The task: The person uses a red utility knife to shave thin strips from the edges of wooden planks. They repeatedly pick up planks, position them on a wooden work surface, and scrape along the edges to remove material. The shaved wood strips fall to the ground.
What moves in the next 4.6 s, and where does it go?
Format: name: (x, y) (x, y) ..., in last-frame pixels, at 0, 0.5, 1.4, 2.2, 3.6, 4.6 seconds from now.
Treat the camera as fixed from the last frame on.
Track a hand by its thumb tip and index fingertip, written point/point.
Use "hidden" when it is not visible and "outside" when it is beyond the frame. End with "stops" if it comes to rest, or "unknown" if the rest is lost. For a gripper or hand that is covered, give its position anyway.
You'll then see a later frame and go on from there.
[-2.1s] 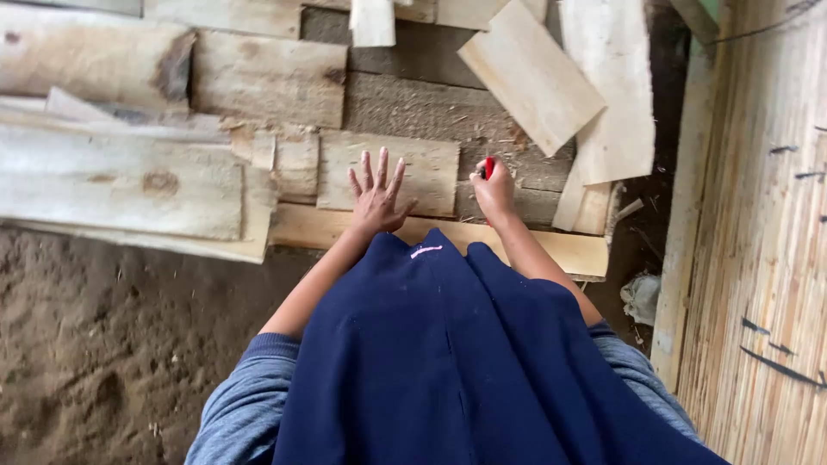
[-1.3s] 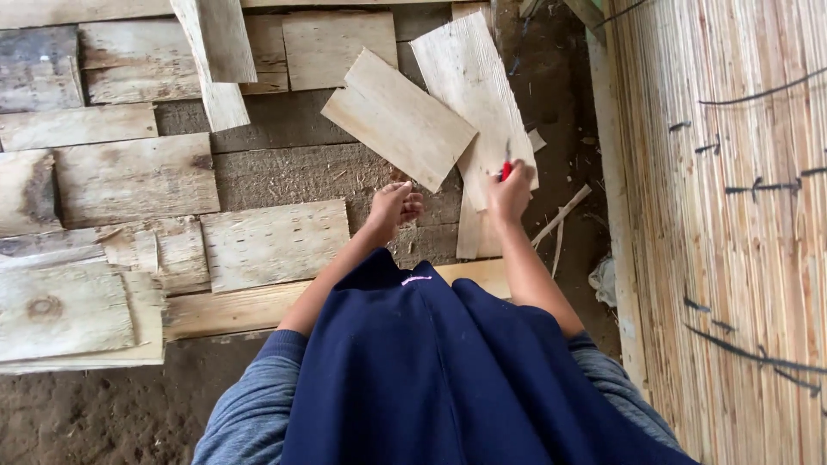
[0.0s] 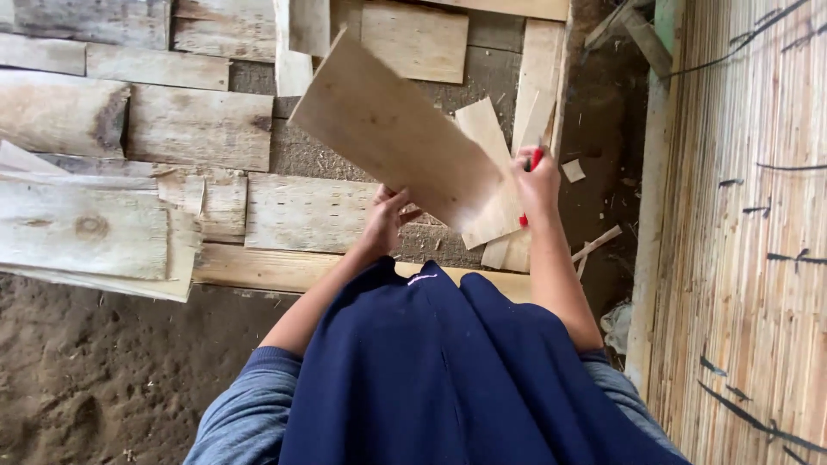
red utility knife: (535, 161) (529, 168) (478, 180) (463, 169) (461, 163) (458, 161)
long wide veneer sheet: (401, 136) (368, 158) (372, 145) (357, 137) stops
left hand: (410, 189)/(407, 175) (380, 200)/(378, 196) (378, 193)/(382, 202) (362, 179)/(349, 152) stops
right hand: (516, 158)/(522, 156) (508, 179)/(525, 172) (454, 172)/(469, 156) (442, 162)/(454, 145) stops

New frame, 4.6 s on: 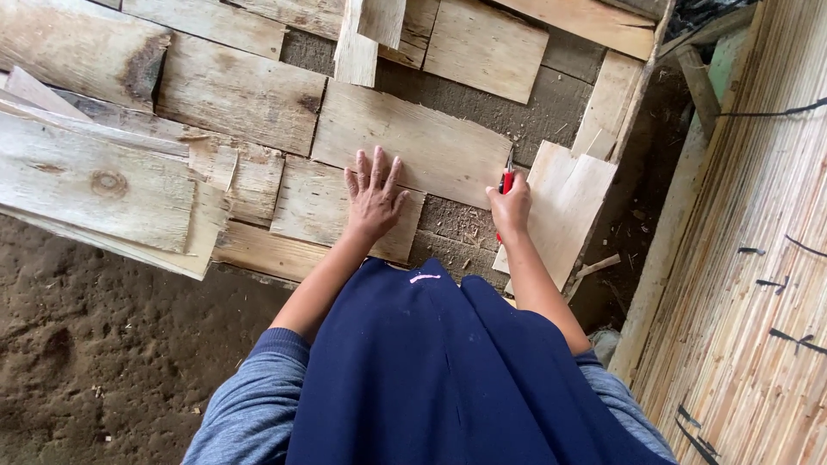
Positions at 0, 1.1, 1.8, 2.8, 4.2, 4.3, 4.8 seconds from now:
red utility knife: (507, 189) (429, 128) (428, 128) (495, 187) (596, 262) (601, 263) (551, 253)
long wide veneer sheet: (411, 142) (390, 135) (389, 134) (412, 147) stops
short notched veneer sheet: (560, 213) (560, 213) (560, 213) (560, 213) (561, 210) (562, 196) (484, 178)
left hand: (408, 193)/(400, 159) (345, 100)/(326, 67) (346, 101)/(328, 68) (436, 200)/(440, 169) (511, 245)/(522, 232) (484, 221)/(506, 209) (410, 208)/(424, 187)
right hand: (490, 187)/(506, 173) (409, 144)/(425, 105) (411, 146)/(424, 104) (493, 194)/(500, 180) (578, 260)/(589, 256) (587, 261)/(594, 258) (537, 263)/(558, 258)

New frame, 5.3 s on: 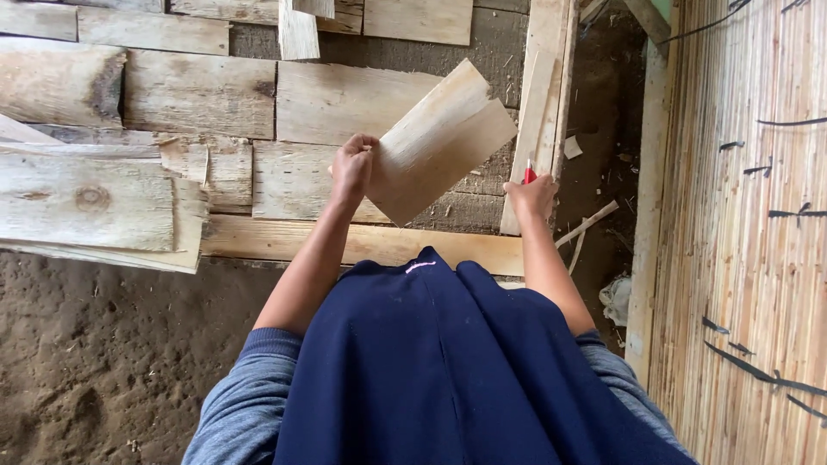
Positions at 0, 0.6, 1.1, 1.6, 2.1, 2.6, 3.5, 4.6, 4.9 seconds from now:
red utility knife: (529, 176) (549, 168) (545, 185) (541, 183) (535, 184) (538, 184) (403, 202) (419, 196) (417, 200)
short notched veneer sheet: (433, 142) (454, 172) (464, 187) stops
narrow wooden strip: (529, 142) (531, 118) (522, 135) (515, 138) stops
left hand: (368, 157)/(380, 142) (392, 156)/(412, 147) (435, 198)/(453, 169) (449, 236)/(460, 203) (441, 230)/(462, 202) (437, 229)/(458, 202) (360, 190)/(342, 158) (383, 197)/(374, 166) (390, 207)/(381, 173)
right hand: (507, 190)/(535, 182) (512, 172)/(531, 170) (518, 184)/(530, 181) (511, 186)/(523, 183) (505, 186)/(520, 184) (519, 194)/(528, 191) (391, 212)/(406, 201) (409, 209)/(425, 201) (406, 211)/(421, 204)

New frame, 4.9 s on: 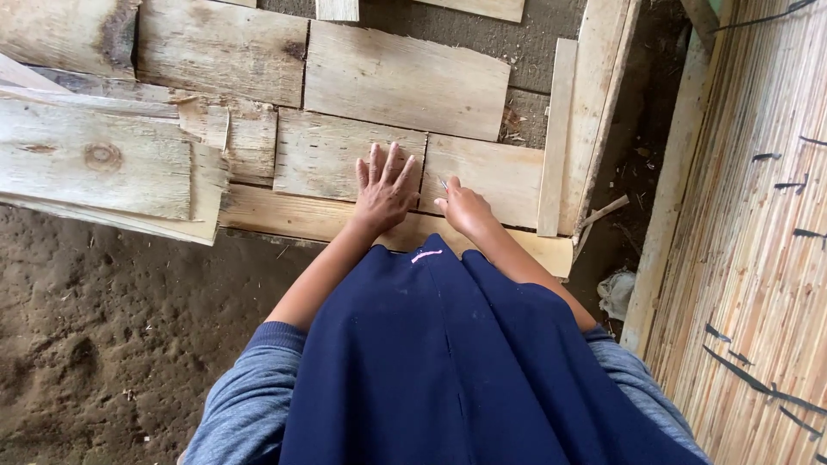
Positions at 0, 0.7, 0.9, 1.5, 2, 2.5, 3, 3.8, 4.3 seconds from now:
red utility knife: (448, 191) (485, 189) (515, 196) (533, 197) (534, 194) (560, 202) (575, 203) (588, 221) (538, 215)
narrow wooden strip: (557, 137) (557, 137) (557, 137) (557, 137) (557, 137) (559, 134) (561, 135) (614, 137) (553, 136)
left hand: (419, 196)/(413, 158) (423, 200)/(425, 160) (424, 203)/(428, 163) (426, 203)/(430, 165) (427, 202)/(431, 164) (430, 201)/(433, 162) (477, 221)/(492, 188) stops
right hand: (437, 202)/(452, 195) (470, 199)/(488, 192) (500, 204)/(518, 200) (523, 204)/(536, 199) (524, 204)/(538, 197) (535, 212)/(563, 205) (557, 209)/(570, 209) (561, 230)/(579, 227) (523, 221)/(545, 215)

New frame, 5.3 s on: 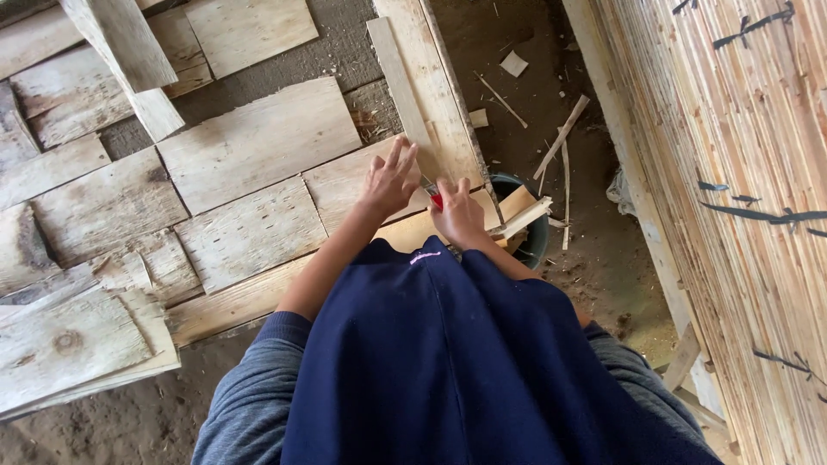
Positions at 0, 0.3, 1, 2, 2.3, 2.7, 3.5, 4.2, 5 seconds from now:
red utility knife: (437, 199) (438, 195) (437, 196) (449, 221) (450, 221) (489, 196) (448, 204) (447, 205) (430, 150)
left hand: (416, 188)/(417, 147) (413, 190)/(418, 149) (420, 191)/(417, 147) (426, 193)/(417, 144) (424, 194)/(416, 144) (424, 194)/(415, 144) (422, 196)/(414, 145) (423, 196)/(412, 144) (426, 204)/(412, 147)
right hand: (433, 210)/(439, 184) (435, 204)/(443, 176) (431, 202)/(441, 175) (448, 231)/(449, 206) (449, 230)/(447, 203) (474, 208)/(477, 194) (443, 216)/(443, 194) (440, 216)/(443, 199) (417, 158)/(430, 144)

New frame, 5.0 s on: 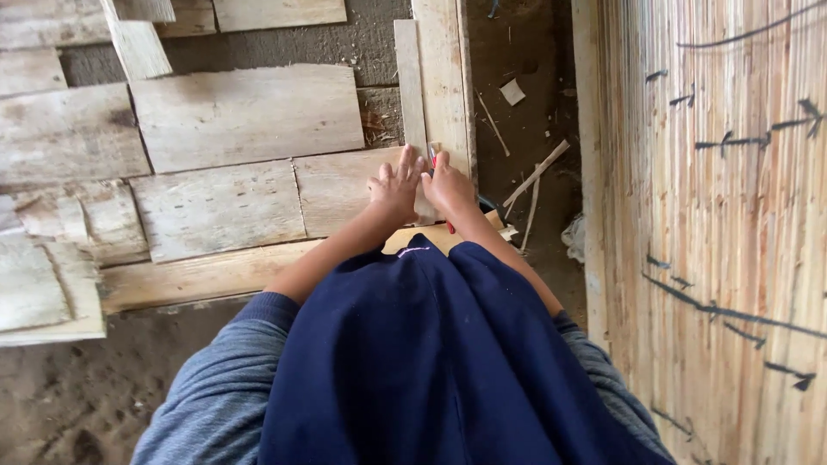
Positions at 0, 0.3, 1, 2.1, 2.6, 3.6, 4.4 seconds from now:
red utility knife: (437, 171) (433, 170) (437, 210) (434, 167) (435, 186) (442, 233) (431, 165)
right hand: (422, 175)/(438, 164) (423, 180)/(437, 168) (427, 226)/(442, 218) (423, 173)/(437, 163) (426, 197)/(439, 187) (434, 237)/(443, 245) (422, 174)/(436, 166)

